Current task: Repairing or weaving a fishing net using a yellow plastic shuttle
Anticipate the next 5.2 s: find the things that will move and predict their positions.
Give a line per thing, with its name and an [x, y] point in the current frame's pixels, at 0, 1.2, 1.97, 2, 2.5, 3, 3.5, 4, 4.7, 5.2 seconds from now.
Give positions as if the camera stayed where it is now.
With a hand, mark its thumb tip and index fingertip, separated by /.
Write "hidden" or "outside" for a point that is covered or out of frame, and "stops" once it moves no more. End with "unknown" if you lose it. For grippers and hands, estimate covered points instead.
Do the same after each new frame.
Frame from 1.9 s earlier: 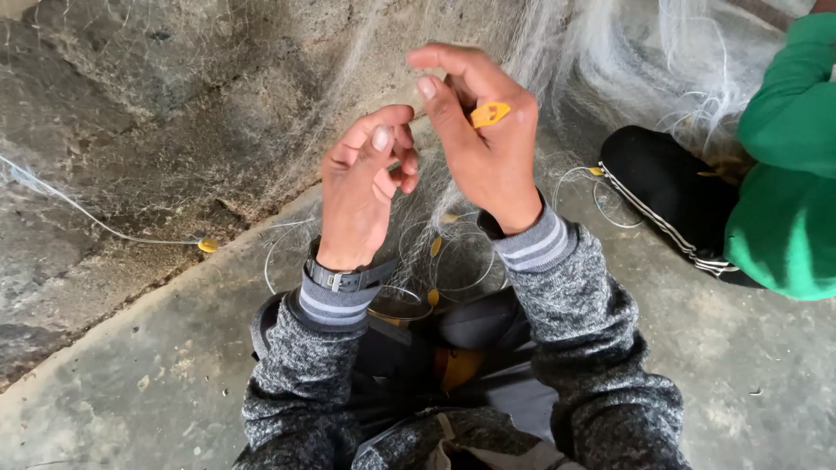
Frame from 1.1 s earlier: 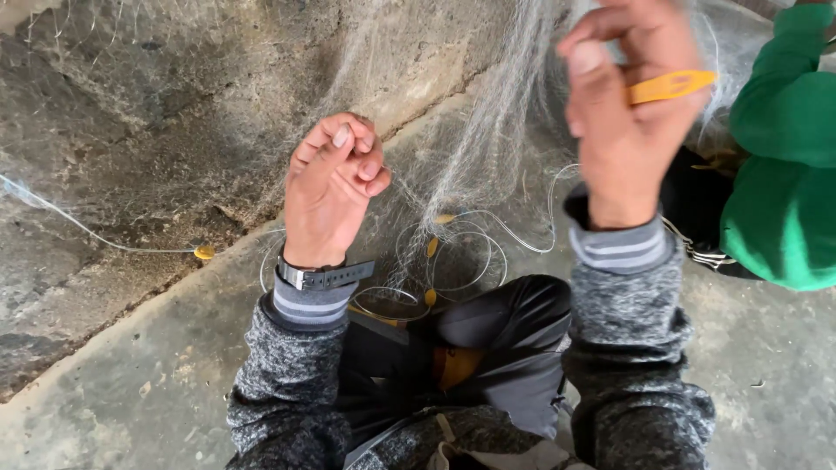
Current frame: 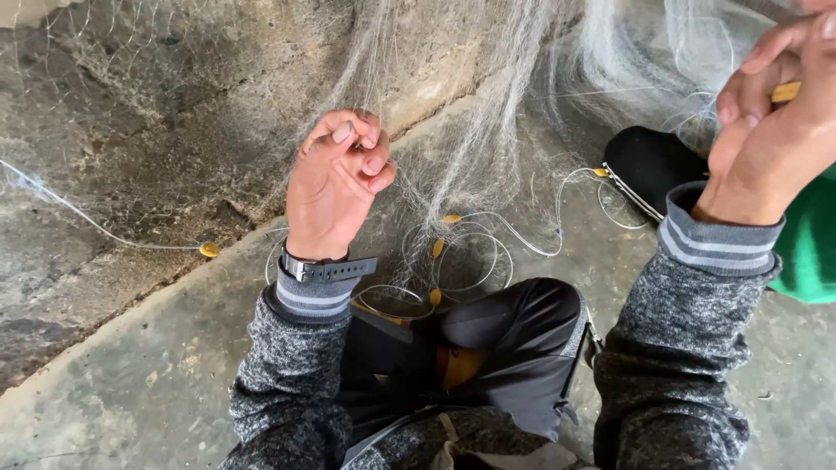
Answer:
yellow plastic netting shuttle: [785, 93] [447, 113] [429, 112] [429, 112] [428, 118] [393, 117] [363, 303] [445, 148] [497, 155] [649, 158]
white nylon fishing net: [379, 111] [389, 115] [388, 121] [387, 121] [383, 121] [389, 124] [406, 117] [409, 123] [403, 123] [386, 120]
left hand: [352, 133]/[359, 138] [366, 153]/[377, 155] [371, 160]/[378, 160] [370, 158]/[376, 159] [364, 160]/[373, 160] [377, 155]/[389, 160] [388, 154]/[399, 152] [391, 167]/[403, 165] [389, 164]/[402, 164] [360, 148]/[362, 144]
right hand: [827, 26]/[759, 62] [440, 109]/[433, 107] [421, 110]/[426, 90] [419, 111]/[423, 85] [419, 116]/[424, 89] [405, 112]/[385, 104] [384, 289]/[363, 301] [458, 158]/[455, 114] [506, 157]/[498, 136] [624, 170]/[629, 162]

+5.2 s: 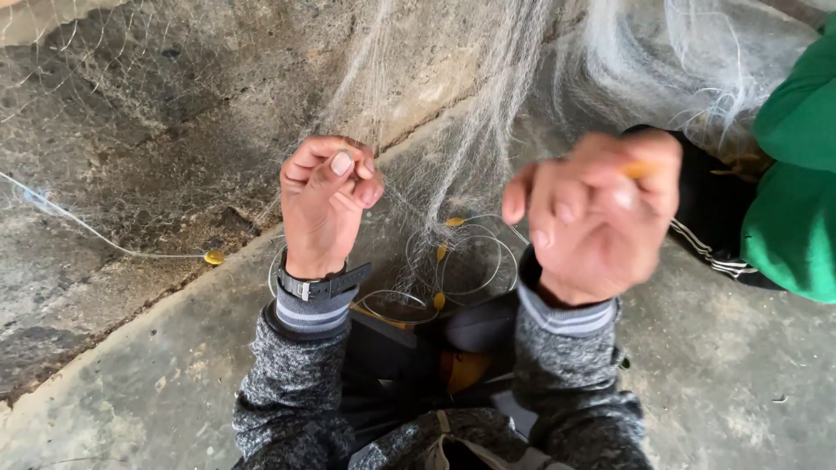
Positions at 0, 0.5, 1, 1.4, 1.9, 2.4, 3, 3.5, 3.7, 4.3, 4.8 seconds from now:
yellow plastic netting shuttle: [635, 171] [487, 157] [479, 143] [494, 114] [514, 81] [592, 40] [470, 27] [384, 113] [390, 110] [382, 99] [383, 141]
white nylon fishing net: [374, 133] [373, 128] [371, 120] [364, 118] [355, 107] [344, 109] [344, 116] [329, 109] stops
left hand: [348, 161]/[350, 157] [346, 155]/[348, 155] [342, 144]/[340, 154] [336, 138]/[335, 148] [332, 124]/[331, 125] [322, 129]/[322, 123] [321, 135]/[321, 145] [311, 127]/[313, 146] [311, 125]/[309, 139] [312, 131]/[308, 140] [306, 133]/[305, 140]
right hand: [611, 183]/[614, 176] [463, 161]/[468, 160] [455, 152]/[453, 152] [459, 112]/[459, 111] [480, 67]/[482, 69] [554, 26]/[546, 43] [433, 43]/[431, 59] [366, 123]/[378, 128] [374, 115]/[382, 121] [360, 102]/[375, 110] [369, 145]/[374, 146]

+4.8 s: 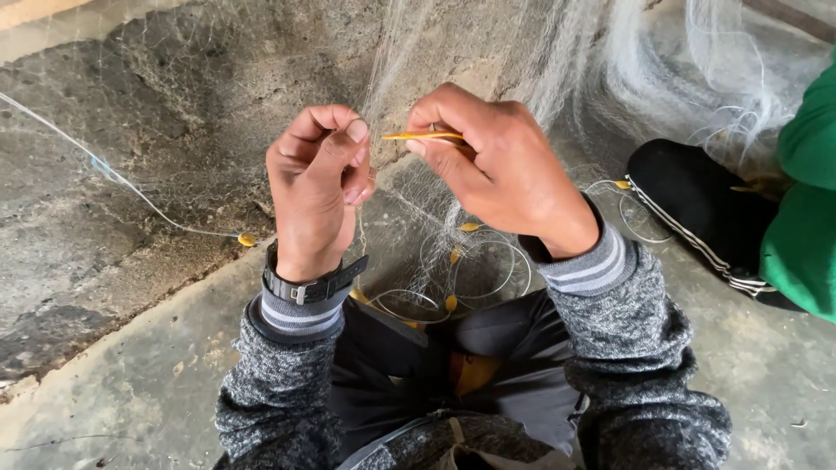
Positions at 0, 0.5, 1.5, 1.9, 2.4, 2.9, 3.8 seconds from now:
yellow plastic netting shuttle: [428, 136] [434, 155] [426, 177] [453, 171] [460, 171] [459, 165] [437, 107]
white nylon fishing net: [376, 108] [379, 108] [383, 109] [390, 106] [394, 104] [389, 106] [376, 116]
left hand: [357, 126]/[356, 133] [363, 124]/[359, 132] [371, 127]/[366, 135] [376, 125]/[375, 133] [377, 124]/[380, 140] [370, 129]/[378, 129] [337, 132]/[346, 146]
right hand: [415, 139]/[421, 140] [414, 158]/[421, 164] [409, 183]/[413, 184] [420, 181]/[421, 181] [425, 182]/[428, 189] [430, 177]/[425, 177] [436, 116]/[421, 94]

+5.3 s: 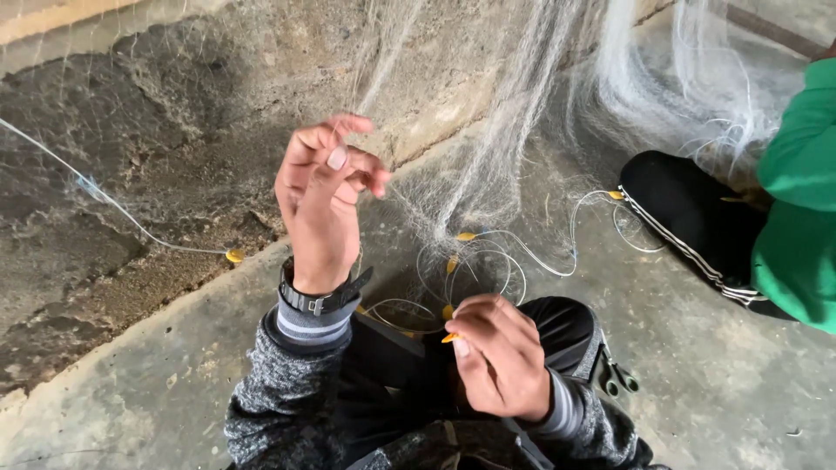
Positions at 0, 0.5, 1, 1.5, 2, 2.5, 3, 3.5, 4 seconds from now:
yellow plastic netting shuttle: [452, 337] [508, 270] [581, 217] [444, 176] [470, 191] [405, 120] [404, 109] stops
white nylon fishing net: [374, 115] [370, 125] [370, 130] [373, 130] [367, 130] [361, 131] stops
right hand: [462, 337]/[452, 326] [519, 255]/[497, 261] [606, 202]/[597, 202] [432, 161]/[416, 166] [460, 183]/[441, 181] [423, 127]/[400, 108] [395, 112]/[386, 103] [393, 115]/[384, 113] [392, 114]/[382, 115]

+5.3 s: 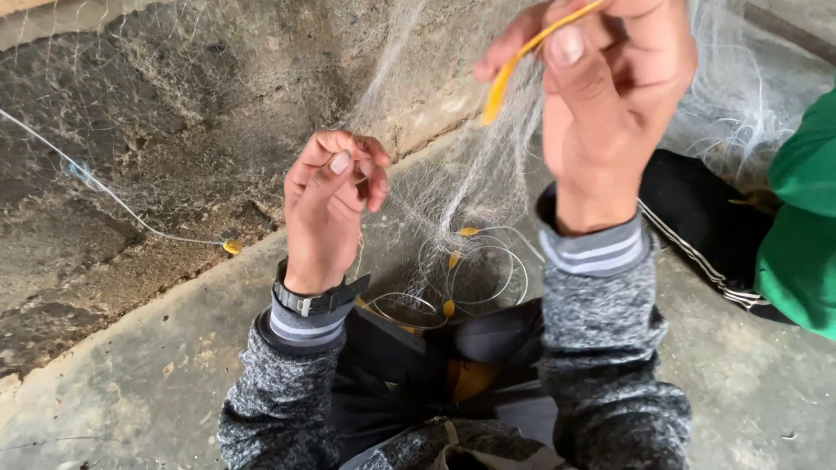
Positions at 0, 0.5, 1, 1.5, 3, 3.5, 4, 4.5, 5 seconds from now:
yellow plastic netting shuttle: [529, 48] [412, 114] [425, 111] [419, 115] [561, 282] [520, 193] [442, 220] [428, 229] [431, 237]
white nylon fishing net: [374, 125] [374, 128] [370, 131] [370, 133] [369, 130] [370, 132] [377, 135] [416, 113] [409, 114]
left hand: [346, 155]/[354, 163] [347, 160]/[355, 164] [349, 165]/[356, 167] [354, 165]/[360, 166] [333, 163]/[349, 160] [335, 165]/[351, 162] [346, 167]/[358, 166] [422, 128]/[424, 134] [409, 133]/[406, 146]
right hand: [560, 34]/[567, 16] [434, 98]/[410, 105] [421, 105]/[400, 101] [414, 119]/[384, 85] [542, 285]/[517, 286] [507, 189]/[498, 183] [433, 219]/[414, 205] [423, 225]/[405, 219] [428, 234]/[404, 223]

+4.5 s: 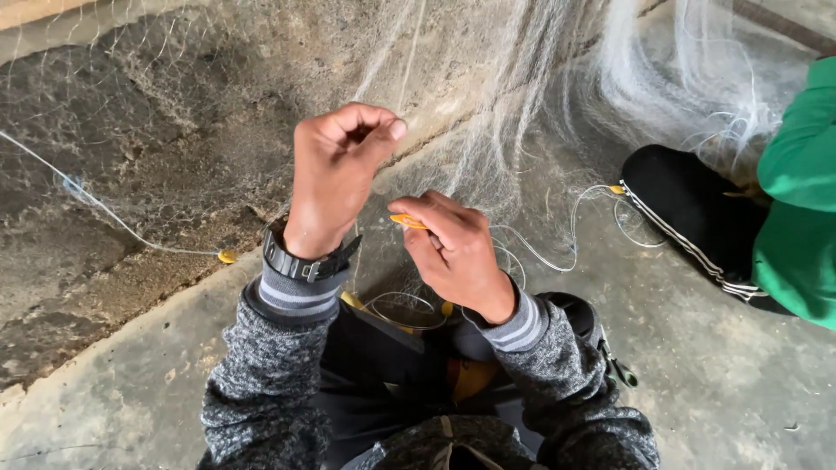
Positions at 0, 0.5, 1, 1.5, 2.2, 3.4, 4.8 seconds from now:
yellow plastic netting shuttle: [411, 222] [414, 229] [480, 170] [471, 196] [493, 219] [502, 222] [496, 217]
white nylon fishing net: [396, 108] [388, 110] [385, 103] [373, 115] [381, 113] [376, 134] [379, 161]
left hand: [402, 124]/[404, 129] [390, 128]/[386, 141] [360, 127]/[377, 122] [329, 138]/[351, 122] [400, 145]/[361, 110] [373, 158]/[385, 161] [374, 208]/[363, 199]
right hand: [407, 218]/[388, 212] [411, 226]/[386, 216] [466, 171]/[446, 163] [455, 182]/[433, 184] [477, 206]/[457, 207] [486, 213]/[466, 214] [486, 210]/[459, 208]

